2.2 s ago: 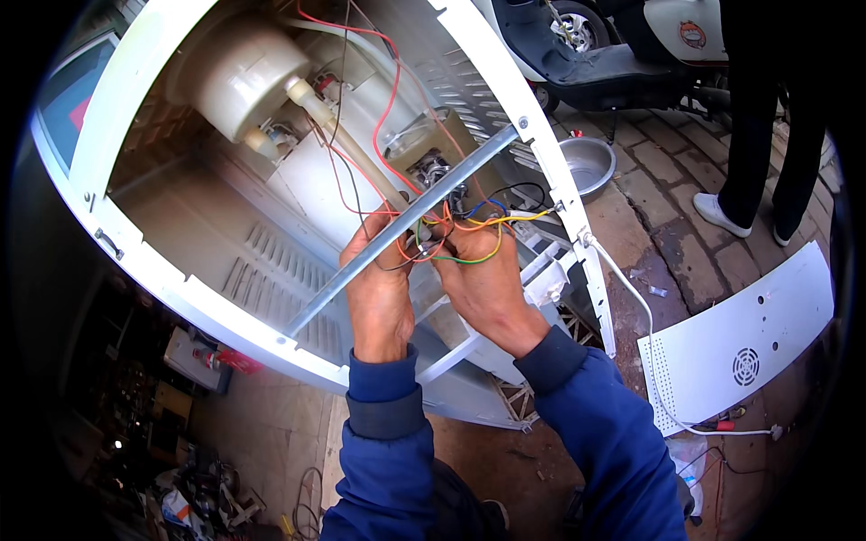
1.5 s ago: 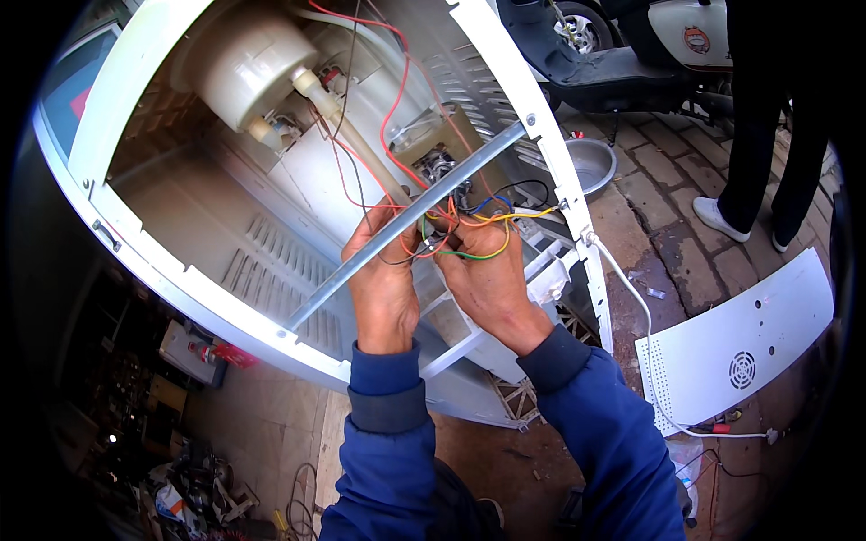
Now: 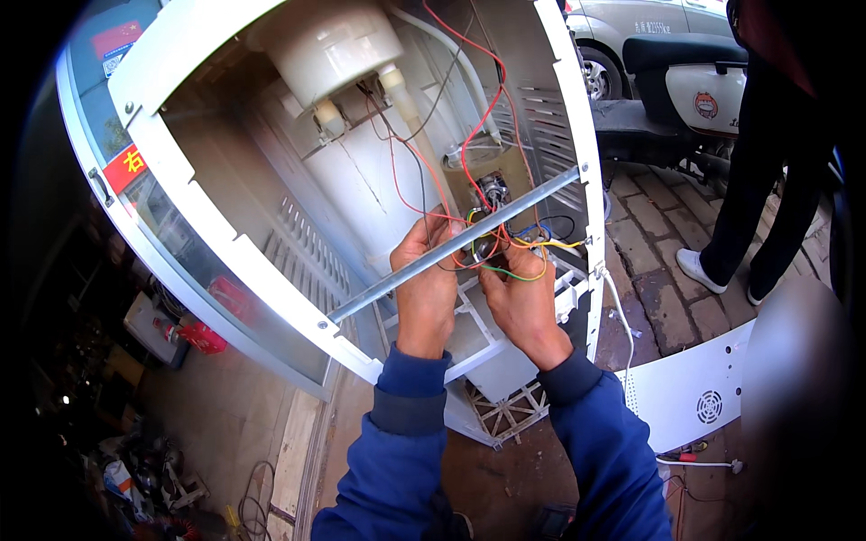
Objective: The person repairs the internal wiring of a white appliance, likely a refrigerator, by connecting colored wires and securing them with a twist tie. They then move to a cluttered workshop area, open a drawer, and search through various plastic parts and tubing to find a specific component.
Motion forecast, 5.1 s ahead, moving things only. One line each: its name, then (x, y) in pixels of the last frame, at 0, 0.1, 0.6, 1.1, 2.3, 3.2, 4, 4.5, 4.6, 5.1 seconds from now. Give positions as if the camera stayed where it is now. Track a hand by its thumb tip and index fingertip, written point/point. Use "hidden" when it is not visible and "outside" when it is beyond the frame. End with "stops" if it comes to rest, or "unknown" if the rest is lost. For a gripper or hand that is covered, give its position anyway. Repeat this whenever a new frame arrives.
left hand: (459, 222)/(461, 216) (464, 225)/(454, 208) (455, 220)/(467, 221) (438, 220)/(461, 228) (477, 224)/(480, 220) (478, 224)/(479, 214) (482, 222)/(484, 213) (497, 240)/(493, 224) (496, 242)/(491, 227) (487, 242)/(482, 228)
right hand: (484, 267)/(482, 240) (486, 268)/(482, 242) (485, 268)/(482, 248) (490, 271)/(487, 242) (482, 346)/(495, 342) (390, 83)/(403, 99) (400, 96)/(420, 107) (396, 82)/(423, 107) (396, 82)/(423, 109) (403, 86)/(430, 98)

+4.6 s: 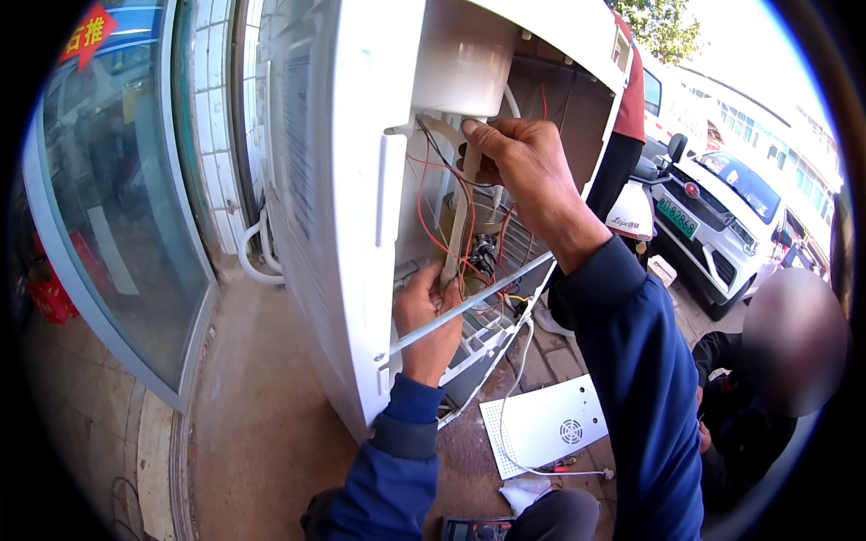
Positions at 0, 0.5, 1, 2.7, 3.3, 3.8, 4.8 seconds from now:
left hand: (455, 284)/(450, 269) (455, 284)/(451, 270) (428, 280)/(421, 265) (435, 278)/(424, 265) (433, 272)/(423, 260) (426, 270)/(419, 261) (441, 277)/(429, 271)
right hand: (469, 124)/(468, 156) (468, 129)/(470, 147) (590, 205)/(566, 196) (611, 288)/(596, 286) (603, 292)/(590, 291) (598, 293)/(586, 294) (579, 303)/(570, 306)

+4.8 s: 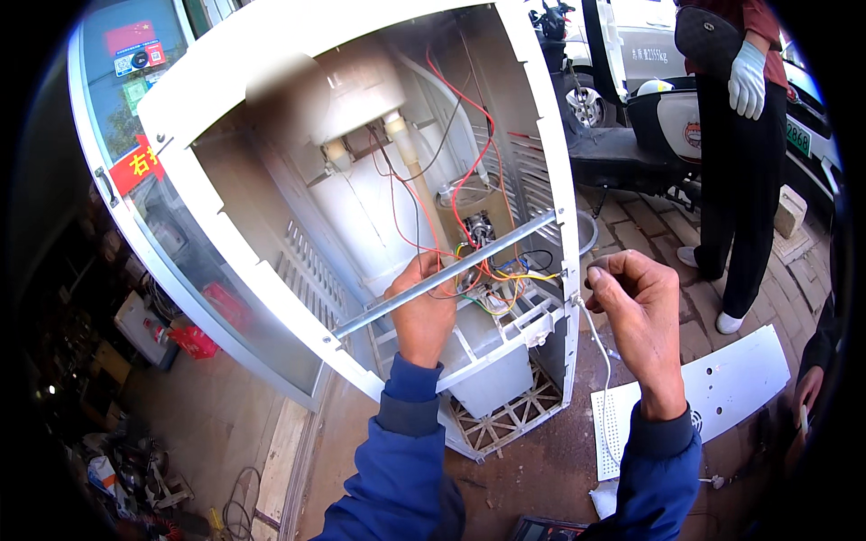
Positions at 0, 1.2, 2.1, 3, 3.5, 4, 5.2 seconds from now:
left hand: (457, 266)/(447, 261) (448, 267)/(437, 254) (442, 268)/(440, 254) (449, 361)/(444, 344) (557, 458)/(558, 449) (571, 483)/(573, 476) (569, 485)/(570, 479)
right hand: (595, 274)/(590, 279) (593, 280)/(591, 287) (602, 277)/(598, 286) (672, 422)/(672, 412) outside (661, 508)/(663, 505) (660, 508)/(662, 507)

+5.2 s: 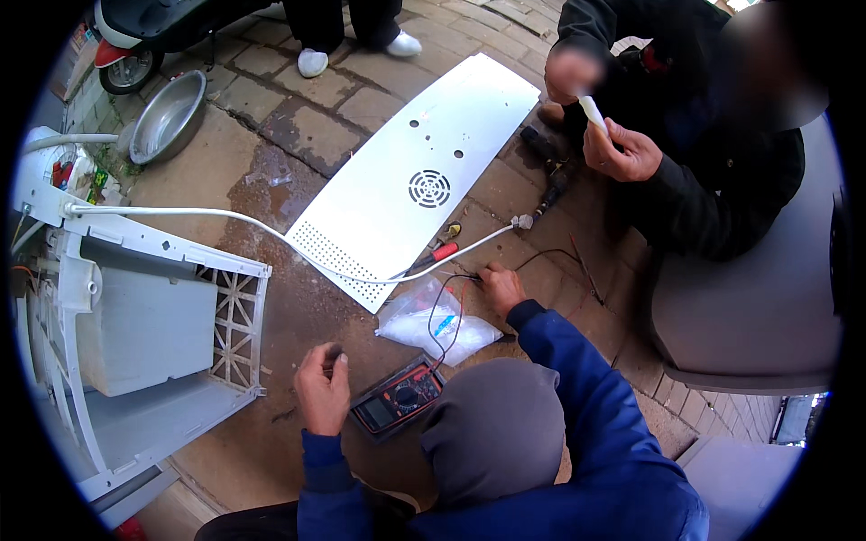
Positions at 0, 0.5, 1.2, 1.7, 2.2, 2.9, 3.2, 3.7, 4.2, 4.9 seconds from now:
bent white plastic tube: (593, 114) (593, 114) (579, 64) (450, 241) (384, 329) (377, 317) (365, 321) (364, 317) (339, 355) (369, 315)
thin white zip tie: hidden hidden hidden (526, 190) (394, 286) (395, 282) (399, 336) (332, 286) (299, 357) (259, 348)
left hand: (342, 357)/(338, 350) (346, 357)/(343, 349) (353, 354)/(349, 346) (343, 360)/(333, 318) (310, 408)/(317, 372) (324, 388)/(318, 359) (327, 377)/(315, 356) (308, 382)/(326, 360) (302, 381)/(285, 352) (270, 352)/(253, 336)
right hand: (484, 282)/(486, 280) (480, 285)/(484, 283) (572, 79)/(603, 57) (462, 261)/(435, 246) (372, 363)/(346, 363) (361, 349)/(356, 338) (364, 348)/(358, 331) (348, 367)/(352, 360) (355, 388)/(346, 370) (367, 335)/(376, 324)

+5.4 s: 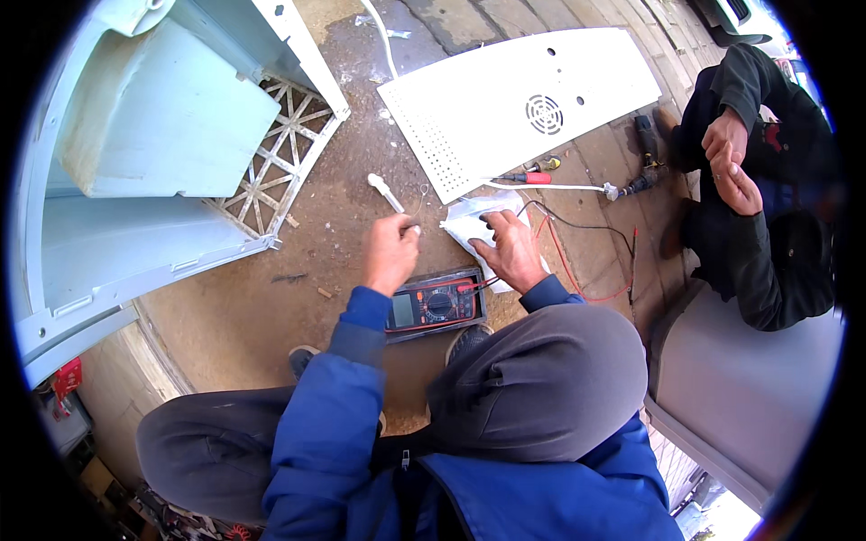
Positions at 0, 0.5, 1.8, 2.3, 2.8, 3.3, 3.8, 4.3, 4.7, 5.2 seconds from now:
thin white zip tie: (414, 230) (430, 220) hidden hidden hidden hidden hidden hidden hidden hidden
clear plastic bag of white ties: (484, 233) (489, 230) (395, 465) hidden hidden hidden hidden hidden hidden hidden

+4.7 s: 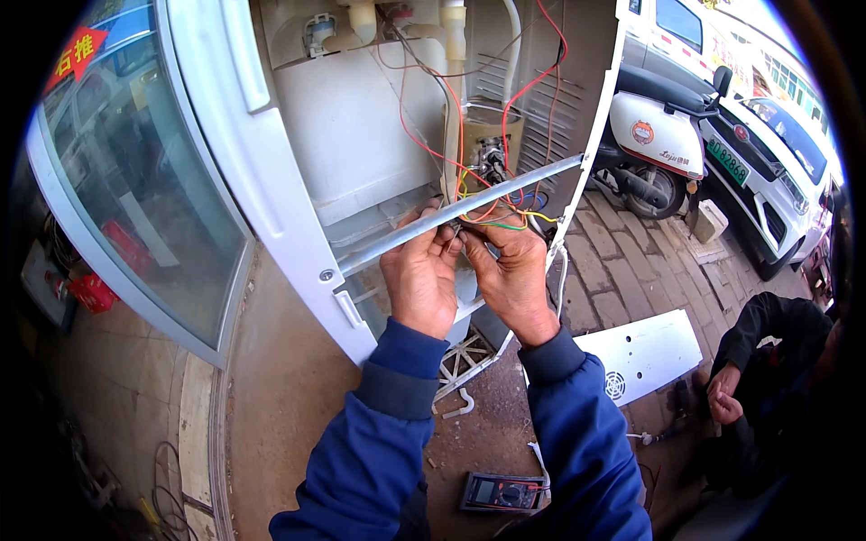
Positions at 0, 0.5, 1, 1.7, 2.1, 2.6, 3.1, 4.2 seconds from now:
thin white zip tie: (457, 230) (458, 224) (437, 204) (433, 203) (450, 222) (456, 222) stops
left hand: (430, 212)/(432, 203) (430, 211)/(429, 201) (422, 201)/(420, 197) (414, 203)/(412, 205) (443, 213)/(432, 204) (442, 215)/(432, 201) (443, 213)/(434, 201) (449, 216)/(442, 203)
right hand: (468, 237)/(461, 215) (472, 231)/(472, 212) (478, 219)/(486, 206) (483, 207)/(489, 206) (464, 225)/(471, 207) (470, 224)/(472, 201) (477, 228)/(467, 199) (478, 229)/(468, 196)

